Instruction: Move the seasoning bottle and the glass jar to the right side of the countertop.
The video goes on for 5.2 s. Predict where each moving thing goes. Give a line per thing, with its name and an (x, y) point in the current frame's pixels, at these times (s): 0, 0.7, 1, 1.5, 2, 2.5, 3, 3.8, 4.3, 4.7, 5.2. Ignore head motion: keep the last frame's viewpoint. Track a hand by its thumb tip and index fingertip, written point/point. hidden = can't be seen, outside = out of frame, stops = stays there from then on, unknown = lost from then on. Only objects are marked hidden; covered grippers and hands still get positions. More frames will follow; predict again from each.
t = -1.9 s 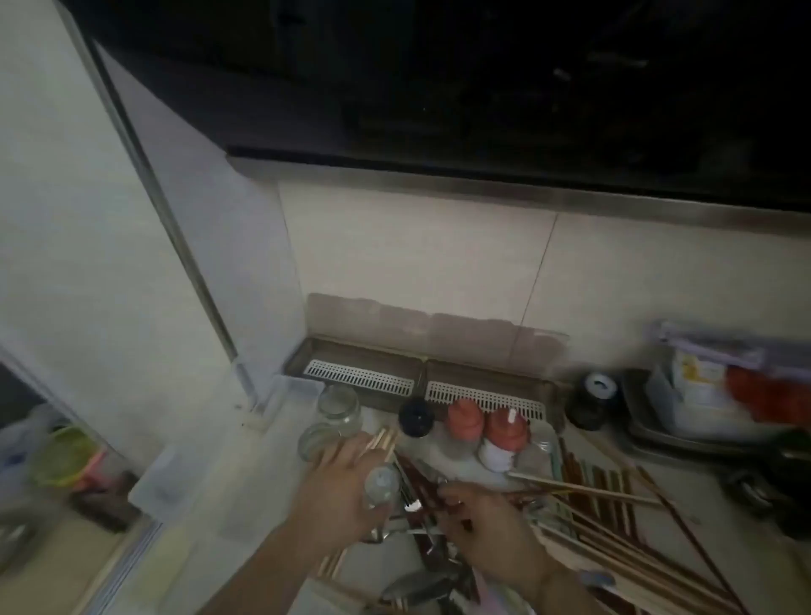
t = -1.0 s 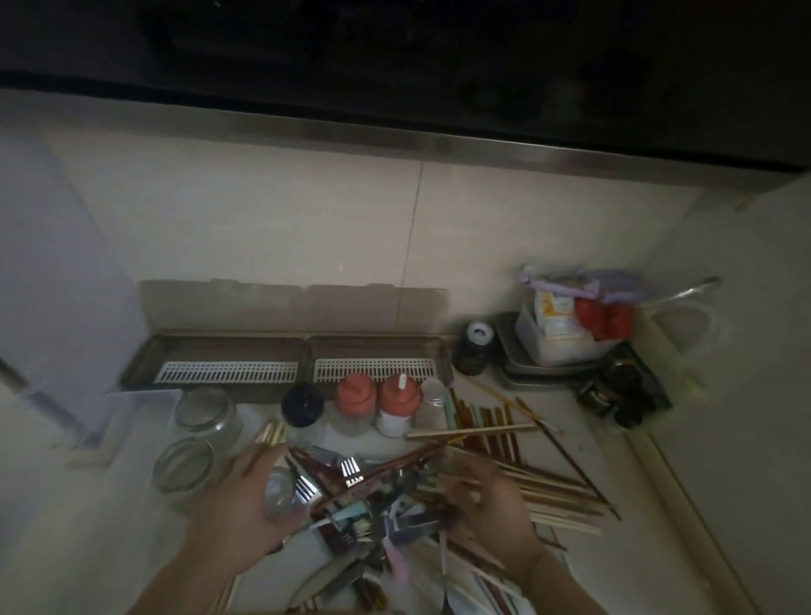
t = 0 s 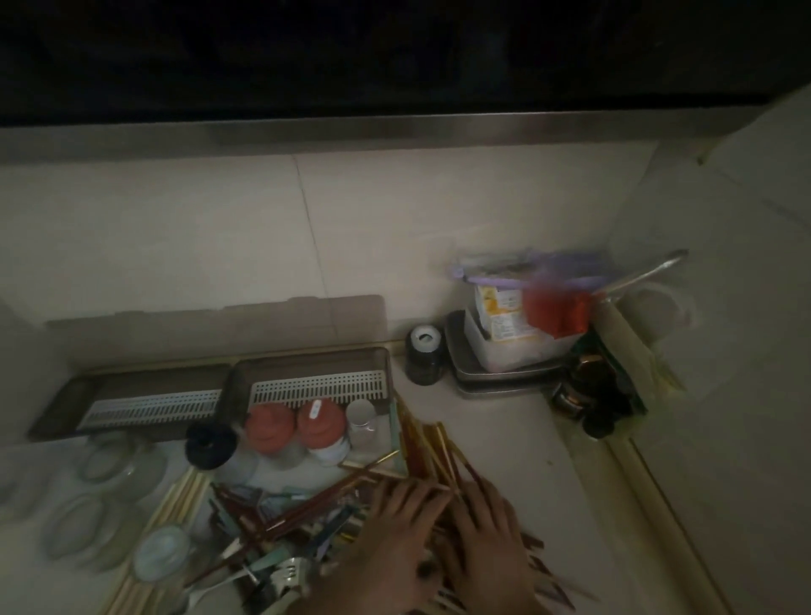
clear glass jar: (89, 530) (90, 510) (122, 518) (100, 513) (240, 446) (522, 441) (534, 426) (532, 414) stops
clear glass jar: (120, 465) (120, 465) (120, 465) (120, 465) (120, 465) (120, 465) (120, 465) (120, 465) (121, 464) (128, 457) (163, 457)
left hand: (436, 583)/(451, 498) (48, 495)/(51, 467) (29, 516)/(48, 486) (6, 508)/(6, 490) (158, 472)/(221, 426) (509, 447)/(509, 439) (524, 423)/(526, 422) (423, 462)/(431, 430) (120, 501)/(72, 452) (121, 493)/(102, 447) (146, 512)/(112, 394)
right hand: (439, 551)/(444, 500) (147, 515)/(142, 486) (46, 552)/(80, 510) (16, 558)/(45, 491) (141, 516)/(213, 383) (487, 458)/(530, 429) (515, 450)/(554, 418) (444, 452)/(441, 439) (119, 496)/(98, 476) (148, 505)/(108, 474) (134, 506)/(146, 406)

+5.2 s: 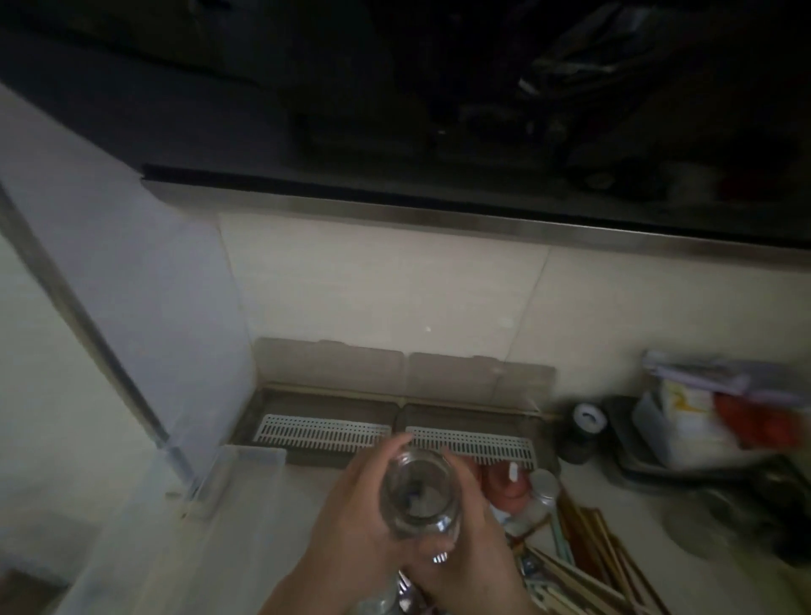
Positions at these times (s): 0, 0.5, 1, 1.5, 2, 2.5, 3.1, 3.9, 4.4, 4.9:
clear glass jar: (419, 495) (724, 596) (745, 592) stops
labelled spice bottle with pale lid: (375, 587) (375, 587) (375, 587) (375, 587) (378, 589) (374, 594) outside outside outside outside
left hand: (454, 552)/(408, 429) (541, 555)/(513, 487) (550, 569)/(510, 494) (532, 590)/(505, 506) (393, 574)/(377, 538) (338, 565)/(356, 555) (560, 602)/(558, 572) outside/(647, 603) outside outside/(647, 614)
right hand: (402, 539)/(432, 446) (678, 598)/(753, 567) (713, 602)/(768, 582) outside outside/(413, 549) outside/(379, 565) outside outside (793, 603)/outside (794, 548)/(759, 511)

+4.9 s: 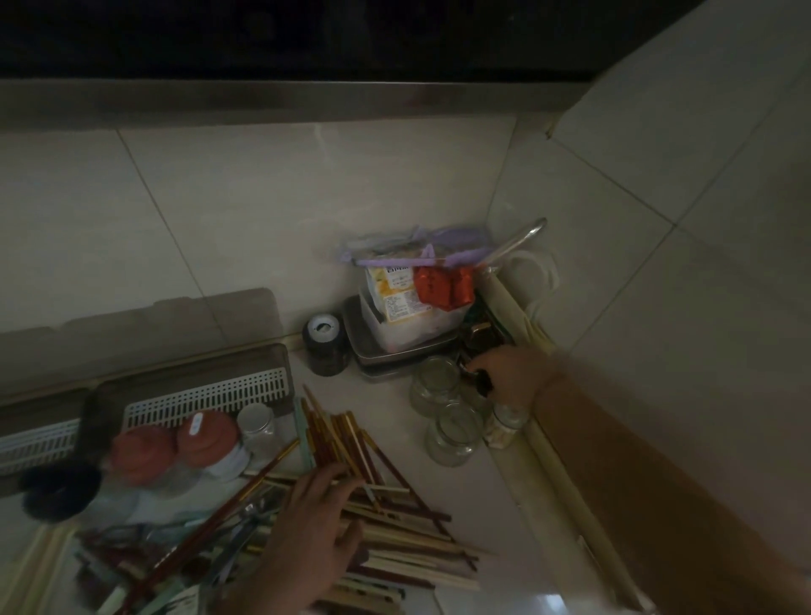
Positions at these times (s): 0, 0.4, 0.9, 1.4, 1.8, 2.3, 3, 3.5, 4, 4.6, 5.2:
small clear shaker with white lid: (260, 430) (260, 430) (260, 430) (260, 430) (275, 428) (532, 468) (522, 448) stops
red-capped bottle with white tab and label: (213, 444) (213, 444) (213, 444) (213, 444) (213, 444) (213, 444) (213, 444) (213, 444) (220, 440) (488, 478) (554, 485)
left hand: (362, 532)/(364, 495) (351, 529)/(350, 496) (362, 525)/(363, 486) (227, 512)/(244, 491) (214, 525)/(230, 504) (344, 508)/(354, 493) (353, 524)/(362, 505) (254, 527)/(267, 504) (203, 520)/(208, 494) (454, 546)/(447, 472) (535, 517)/(538, 462)
right hand: (485, 385)/(467, 363) (492, 384)/(474, 380) (483, 382)/(465, 355) (239, 463)/(255, 400) (261, 440)/(271, 414) (514, 469)/(548, 463) (506, 467)/(535, 452) (254, 508)/(262, 452) (192, 475)/(213, 415) (452, 492)/(503, 454) (524, 489)/(572, 470)

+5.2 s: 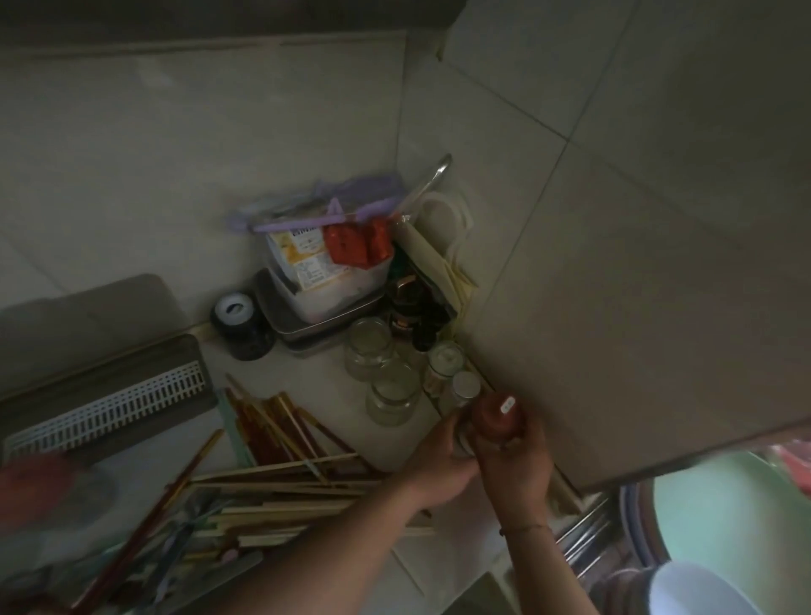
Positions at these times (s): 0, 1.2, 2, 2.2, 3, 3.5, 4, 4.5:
clear bottle with red cap: (38, 491) (30, 493) (327, 448) (478, 475) (526, 470) (520, 466) stops
clear bottle with black cap: outside outside outside outside outside outside outside (210, 469)
left hand: (477, 455)/(475, 403) (51, 589)/(57, 574) (292, 501)/(298, 451) (426, 533)/(449, 493) (489, 514)/(494, 463) (33, 562)/outside outside (100, 586)/(108, 539)
right hand: (466, 431)/(508, 404) outside/(37, 444) (278, 478)/(349, 406) (436, 486)/(501, 435) (503, 482)/(545, 449) (211, 535)/(214, 489) outside (141, 518)/(214, 437)

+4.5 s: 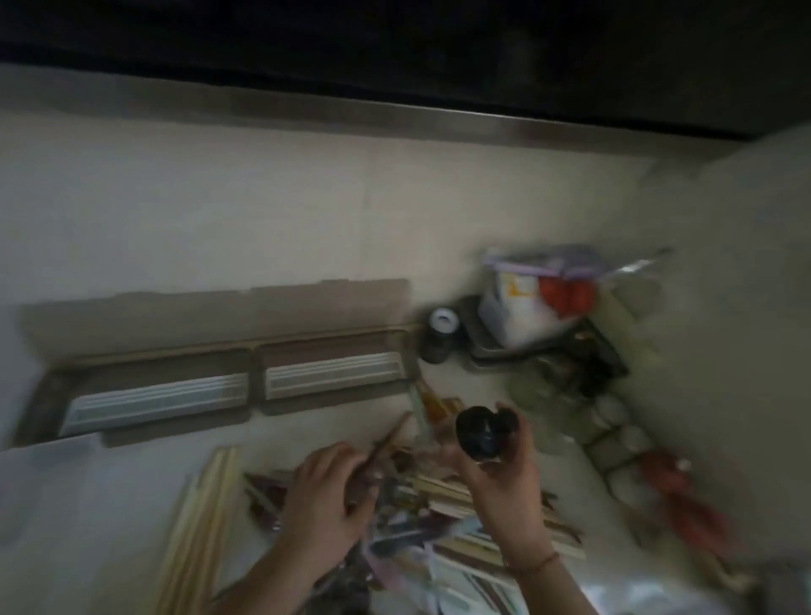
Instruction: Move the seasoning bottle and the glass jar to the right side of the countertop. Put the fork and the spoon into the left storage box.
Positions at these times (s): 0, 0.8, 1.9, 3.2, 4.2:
clear bottle with red cap: (687, 522) (687, 522) (687, 522) (701, 532) (674, 537)
clear bottle with black cap: (479, 435) (751, 604) (744, 592) (745, 594) hidden
left hand: (375, 495)/(368, 465) (470, 560)/(445, 517) (456, 575)/(446, 509) (463, 568)/(448, 508) (339, 576)/(345, 545)
right hand: (443, 452)/(488, 412) (715, 590)/(764, 587) (710, 570)/(759, 567) (640, 536)/(645, 535) (423, 542)/(421, 535)

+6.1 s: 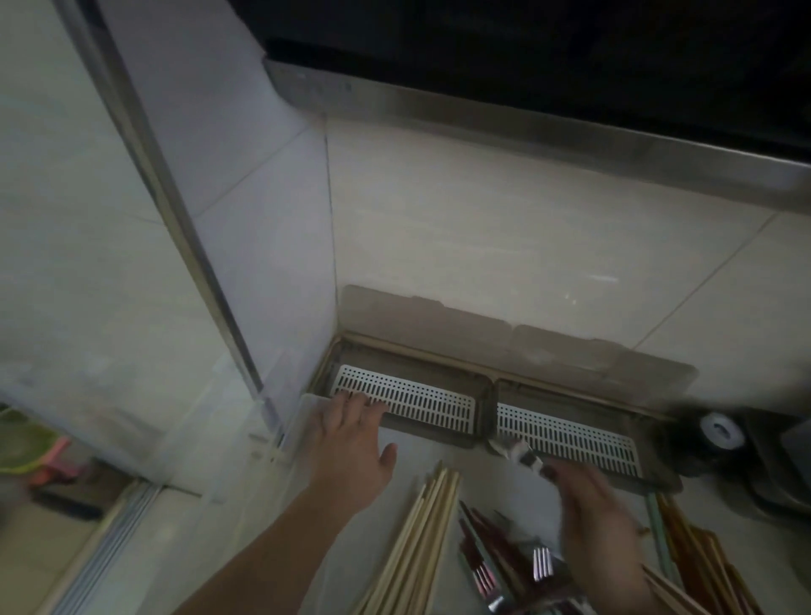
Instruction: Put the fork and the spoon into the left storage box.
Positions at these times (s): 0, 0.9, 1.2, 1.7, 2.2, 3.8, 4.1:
metal fork: (487, 586) (487, 586) (487, 586) (499, 597) (396, 377) (390, 398) (390, 398)
metal fork: outside outside outside outside hidden (449, 436) (408, 382)

